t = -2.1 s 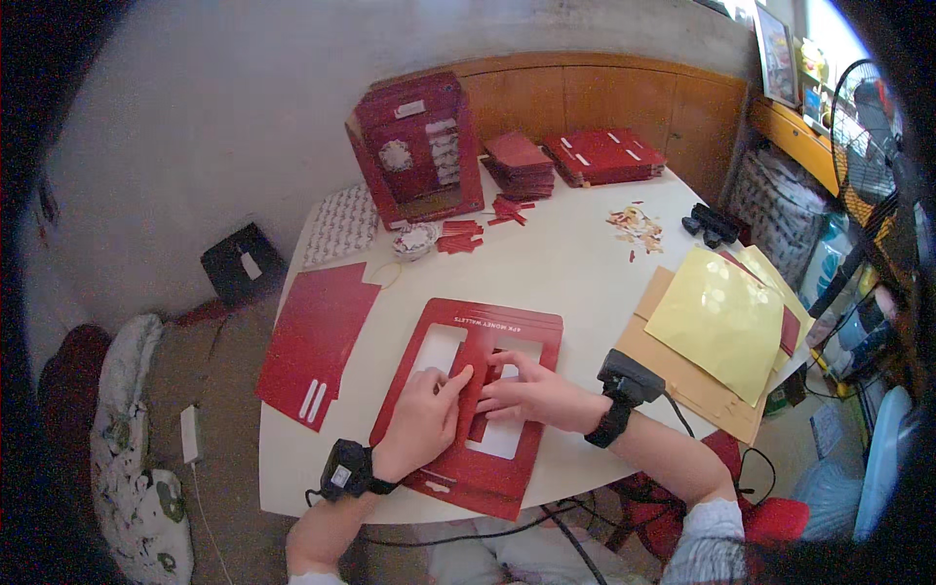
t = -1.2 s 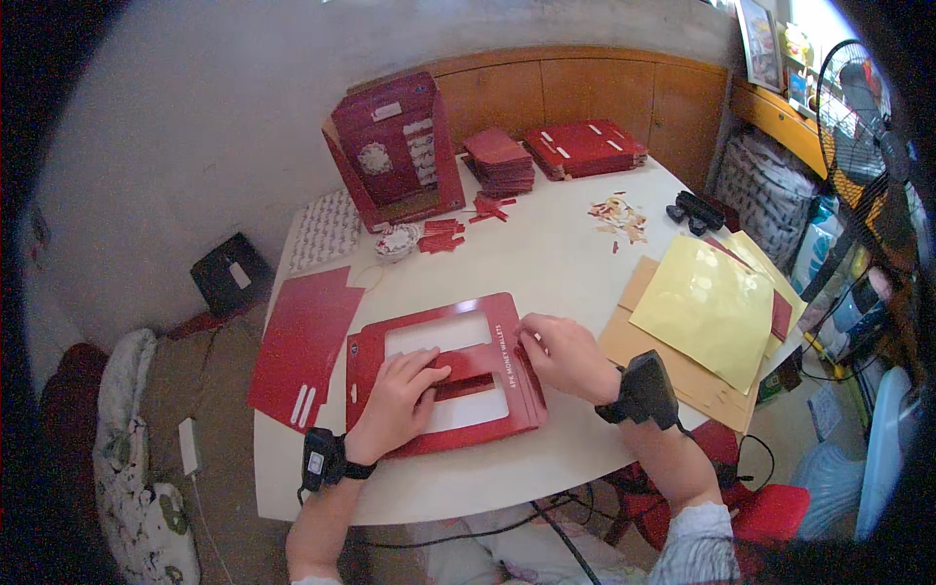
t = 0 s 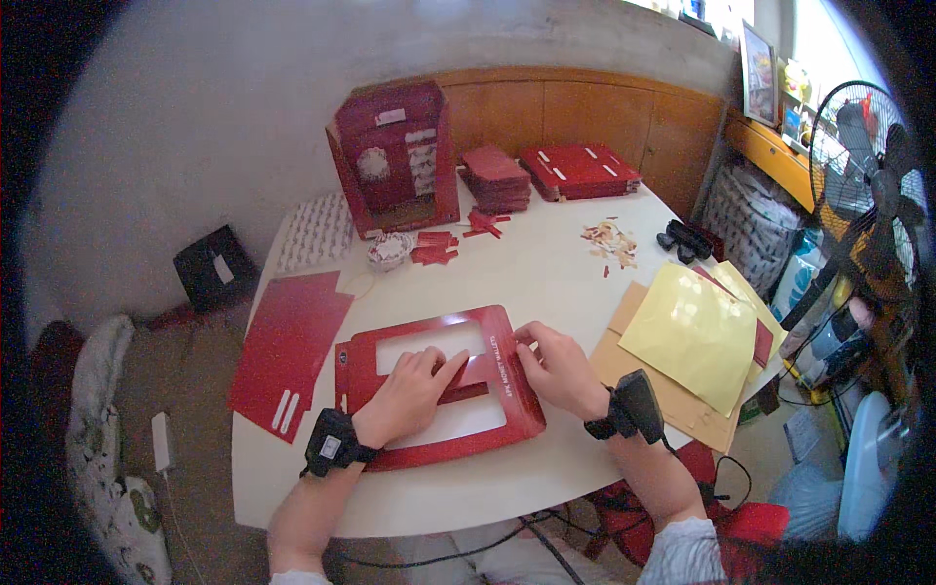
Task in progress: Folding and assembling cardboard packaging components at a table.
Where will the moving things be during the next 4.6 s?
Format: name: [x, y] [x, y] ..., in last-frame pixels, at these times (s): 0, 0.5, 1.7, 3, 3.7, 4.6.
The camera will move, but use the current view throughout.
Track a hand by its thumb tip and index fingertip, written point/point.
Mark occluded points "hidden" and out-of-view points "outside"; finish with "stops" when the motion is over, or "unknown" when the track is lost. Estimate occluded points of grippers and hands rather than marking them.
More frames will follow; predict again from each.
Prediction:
red cardboard wallet package with windows: [439, 386] [436, 385] [456, 327] [468, 321] [472, 327] [472, 328]
left hand: [431, 392]/[462, 354] [464, 398]/[470, 351] [469, 416]/[480, 382] [435, 410]/[448, 370] [470, 413]/[468, 371] [473, 415]/[466, 375]
right hand: [521, 346]/[519, 336] [518, 356]/[517, 346] [533, 363]/[539, 352] [537, 379]/[526, 343] [500, 400]/[479, 377] [502, 406]/[478, 385]

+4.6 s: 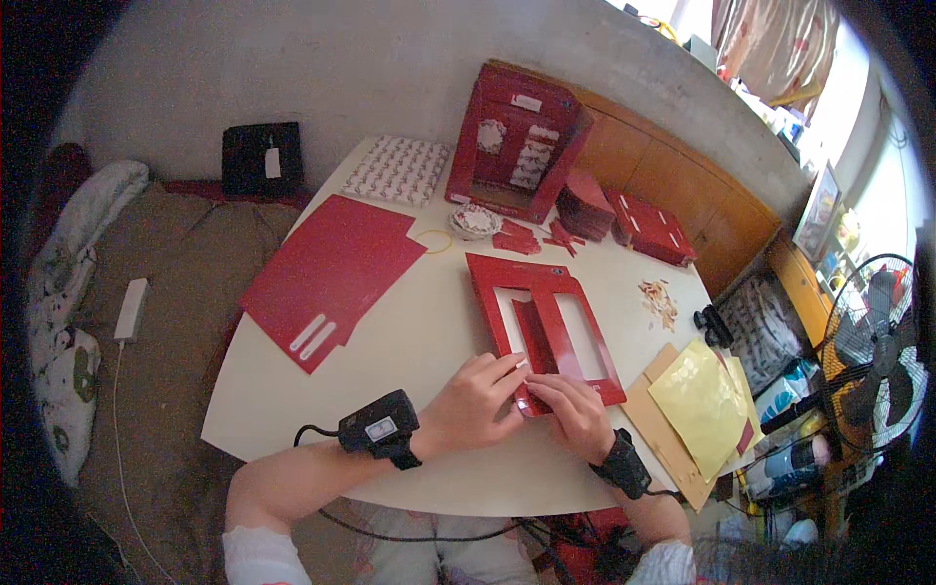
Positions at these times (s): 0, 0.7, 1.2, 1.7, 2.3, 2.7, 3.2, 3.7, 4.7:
red cardboard wallet package with windows: [546, 328] [545, 332] [524, 340] [524, 344] [541, 333] [541, 335] [539, 335] [521, 330] [484, 320]
left hand: [514, 409]/[524, 369] [511, 409]/[529, 370] [489, 433]/[517, 388] [501, 434]/[528, 391] [519, 415]/[512, 400] [513, 418]/[508, 412] [513, 420]/[508, 406] [470, 411]/[482, 380] [497, 419]/[526, 381]
right hand: [541, 409]/[531, 382] [545, 405]/[536, 380] [522, 435]/[521, 402] [517, 440]/[533, 401] [532, 415]/[547, 384] [530, 415]/[540, 383] [532, 414]/[538, 384] [549, 407]/[550, 371] [530, 418]/[538, 361]

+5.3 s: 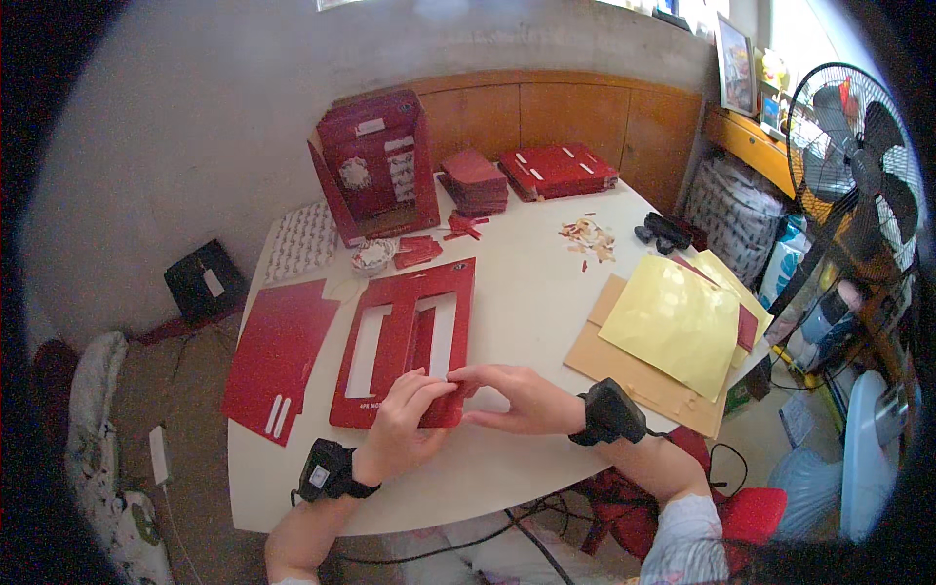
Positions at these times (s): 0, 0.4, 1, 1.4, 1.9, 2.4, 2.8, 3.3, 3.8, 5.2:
left hand: [447, 420]/[450, 384] [447, 422]/[451, 385] [434, 417]/[446, 381] [450, 413]/[448, 384] [451, 411]/[443, 391] [445, 418]/[447, 396] [441, 417]/[440, 391] [447, 419]/[448, 393] [443, 421]/[438, 400] [451, 431]/[456, 399]
right hand: [468, 418]/[452, 375] [466, 418]/[458, 384] [465, 407]/[452, 365] [475, 395]/[456, 377] [477, 400]/[460, 381] [482, 396]/[458, 383] [474, 412]/[450, 381] [469, 420]/[451, 390] [467, 402]/[473, 388] [474, 419]/[458, 385]

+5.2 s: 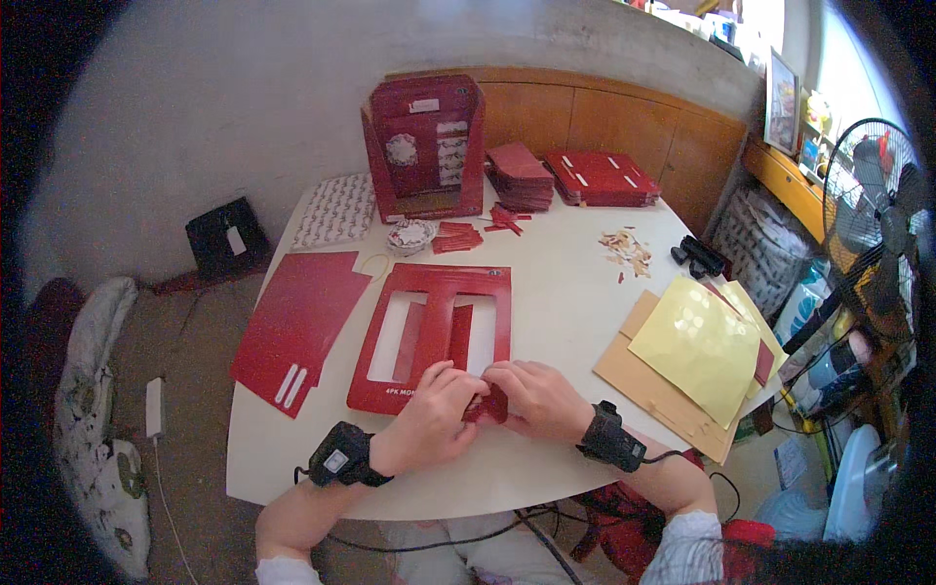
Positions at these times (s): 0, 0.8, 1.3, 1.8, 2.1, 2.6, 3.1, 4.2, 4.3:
red cardboard wallet package with windows: [437, 336] [453, 328] [459, 327] [444, 355] [443, 363] stops
left hand: [472, 424]/[484, 393] [460, 411]/[467, 379] [468, 414]/[474, 372] [454, 370]/[425, 320] [443, 377]/[432, 324] [452, 380]/[440, 329] [469, 387]/[457, 331] [444, 347]/[444, 324] [445, 348]/[444, 325]
right hand: [496, 415]/[487, 378] [506, 403]/[495, 368] [509, 407]/[494, 377] [484, 452]/[451, 415] [480, 471]/[445, 429] [480, 472]/[448, 433] [487, 473]/[449, 429] [477, 459]/[460, 423] [475, 452]/[461, 414]

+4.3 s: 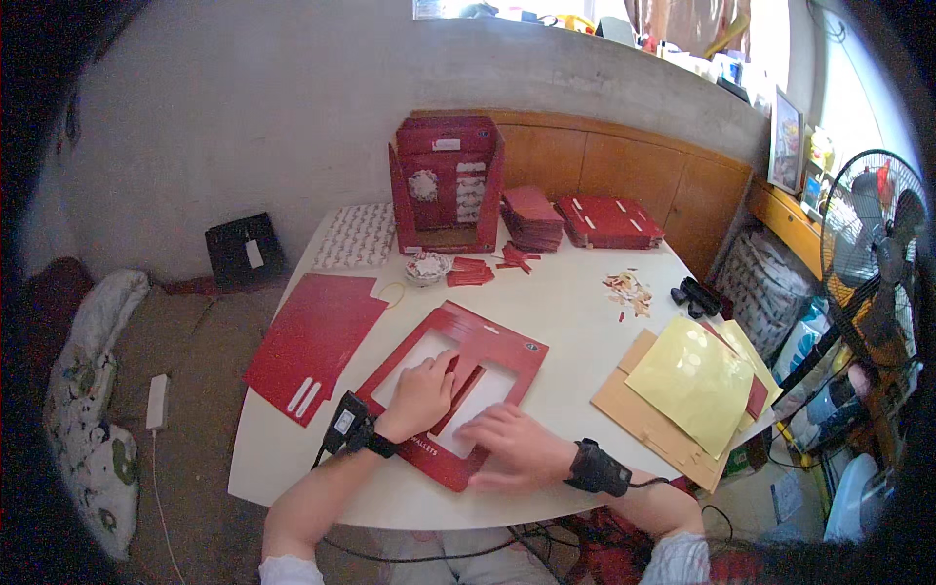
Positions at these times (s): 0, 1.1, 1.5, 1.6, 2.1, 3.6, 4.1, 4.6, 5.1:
red cardboard wallet package with windows: [453, 392] [461, 403] [461, 403] [459, 403] [461, 403] [462, 404] [467, 398] [467, 393] [502, 354]
left hand: [454, 373]/[454, 352] [455, 389]/[462, 376] [455, 391]/[467, 384] [454, 391]/[467, 384] [464, 402]/[472, 382] [472, 407]/[471, 382] [450, 398]/[468, 381] [443, 388]/[449, 374] [465, 428]/[490, 383]
right hand: [476, 471]/[465, 435] [475, 459]/[471, 415] [482, 456]/[480, 428] [479, 469]/[476, 438] [480, 444]/[480, 395] [490, 428]/[499, 386] [514, 413]/[511, 378] [513, 459]/[485, 445] [524, 410]/[507, 384]

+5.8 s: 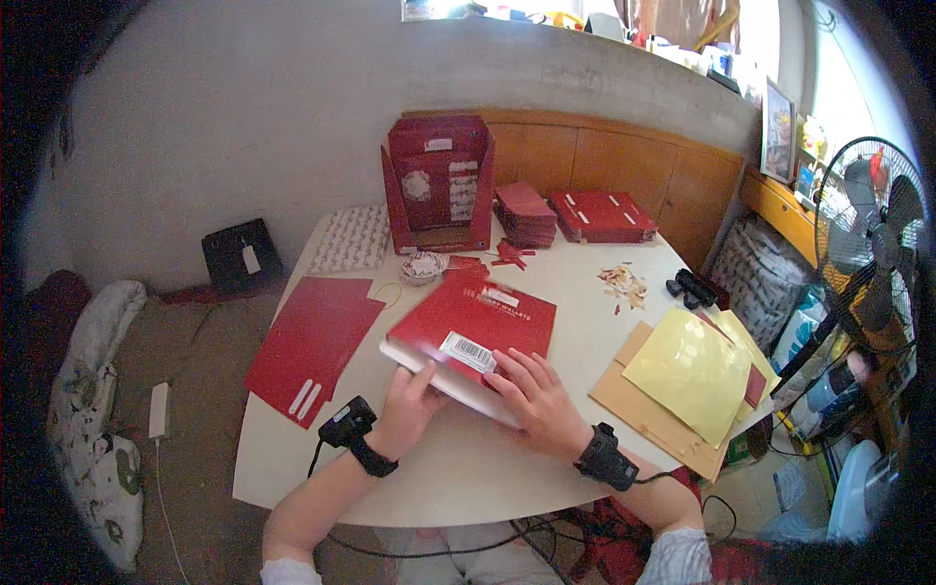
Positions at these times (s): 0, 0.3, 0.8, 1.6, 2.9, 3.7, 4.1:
red cardboard wallet package with windows: [475, 336] [499, 337] [488, 331] [478, 341] [471, 323] [430, 312] [478, 290]
left hand: [424, 356]/[435, 348] [423, 358]/[397, 332] [455, 406]/[452, 401] [472, 426]/[467, 422] [478, 404]/[472, 373] [487, 390]/[472, 383] [522, 355]/[506, 335]
right hand: [502, 419]/[491, 373] [538, 402]/[515, 375] [546, 409]/[524, 393] [522, 408]/[524, 406] [507, 413]/[490, 387] [482, 395]/[482, 378] [526, 345]/[530, 348]

